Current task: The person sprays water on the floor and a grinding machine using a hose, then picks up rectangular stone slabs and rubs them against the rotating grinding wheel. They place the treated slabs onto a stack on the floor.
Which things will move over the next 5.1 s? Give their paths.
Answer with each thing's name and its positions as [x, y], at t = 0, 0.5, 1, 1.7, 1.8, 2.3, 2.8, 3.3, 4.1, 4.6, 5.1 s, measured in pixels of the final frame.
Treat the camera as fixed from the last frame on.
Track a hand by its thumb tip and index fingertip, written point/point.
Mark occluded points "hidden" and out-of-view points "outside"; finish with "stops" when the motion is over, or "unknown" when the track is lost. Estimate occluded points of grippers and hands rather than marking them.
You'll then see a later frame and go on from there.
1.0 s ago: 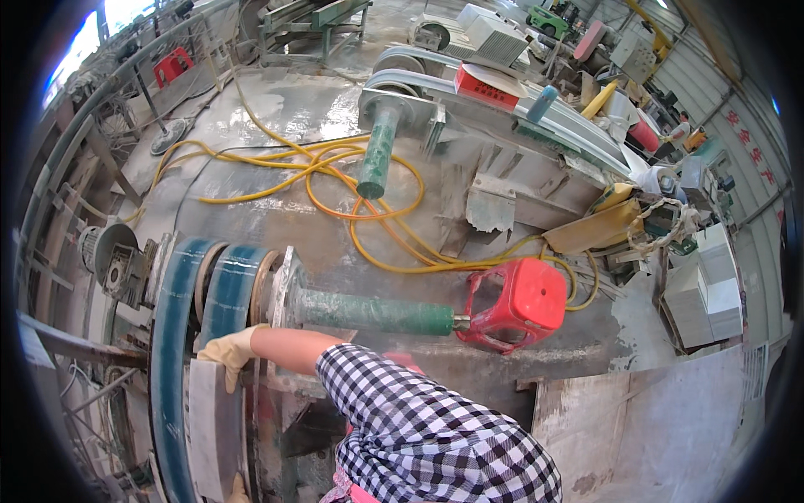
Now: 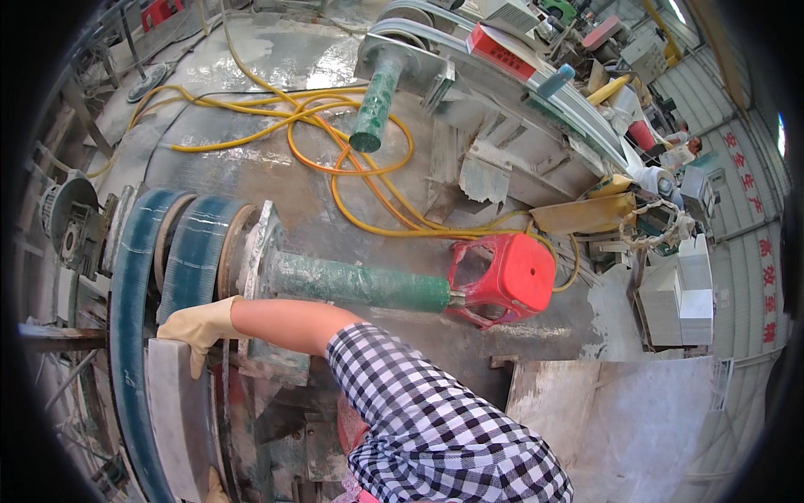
bunch of grey-white rectangular stone slabs: [180, 421] [185, 415] [188, 415] [212, 423] [257, 456] outside outside outside outside stops
left hand: [220, 481]/[214, 473] [212, 471]/[228, 475] [215, 459]/[209, 460] [256, 473]/[240, 465] [309, 500]/[291, 495] [525, 490]/[516, 485] [581, 493]/[576, 488] outside outside/[611, 498] [617, 502]/[608, 496] [612, 498]/[609, 491]
right hand: [196, 376]/[168, 361] [205, 376]/[165, 354] [206, 378]/[174, 357] [230, 422]/[223, 412] [249, 443]/[243, 435] outside outside outside outside outside outside

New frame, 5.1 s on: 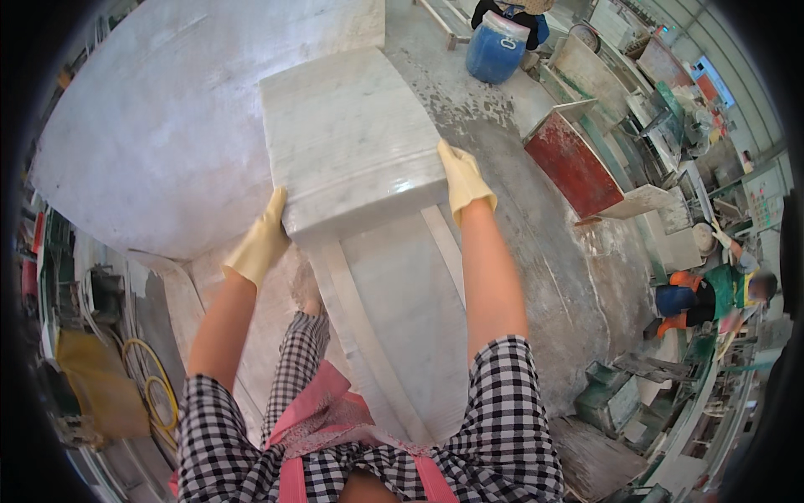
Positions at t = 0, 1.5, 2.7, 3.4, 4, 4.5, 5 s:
bunch of grey-white rectangular stone slabs: [367, 196] [378, 209] stops
left hand: [295, 199]/[293, 191] [302, 230]/[308, 192] [238, 157]/[260, 151] [284, 191]/[304, 187] [290, 198]/[311, 191] [291, 200]/[311, 196] [281, 224]/[275, 215]
right hand: [444, 140]/[442, 145] [486, 179]/[481, 174] [480, 174]/[471, 181] [483, 171]/[472, 179] [465, 180]/[478, 179] [466, 176]/[477, 177] [452, 213]/[464, 196]

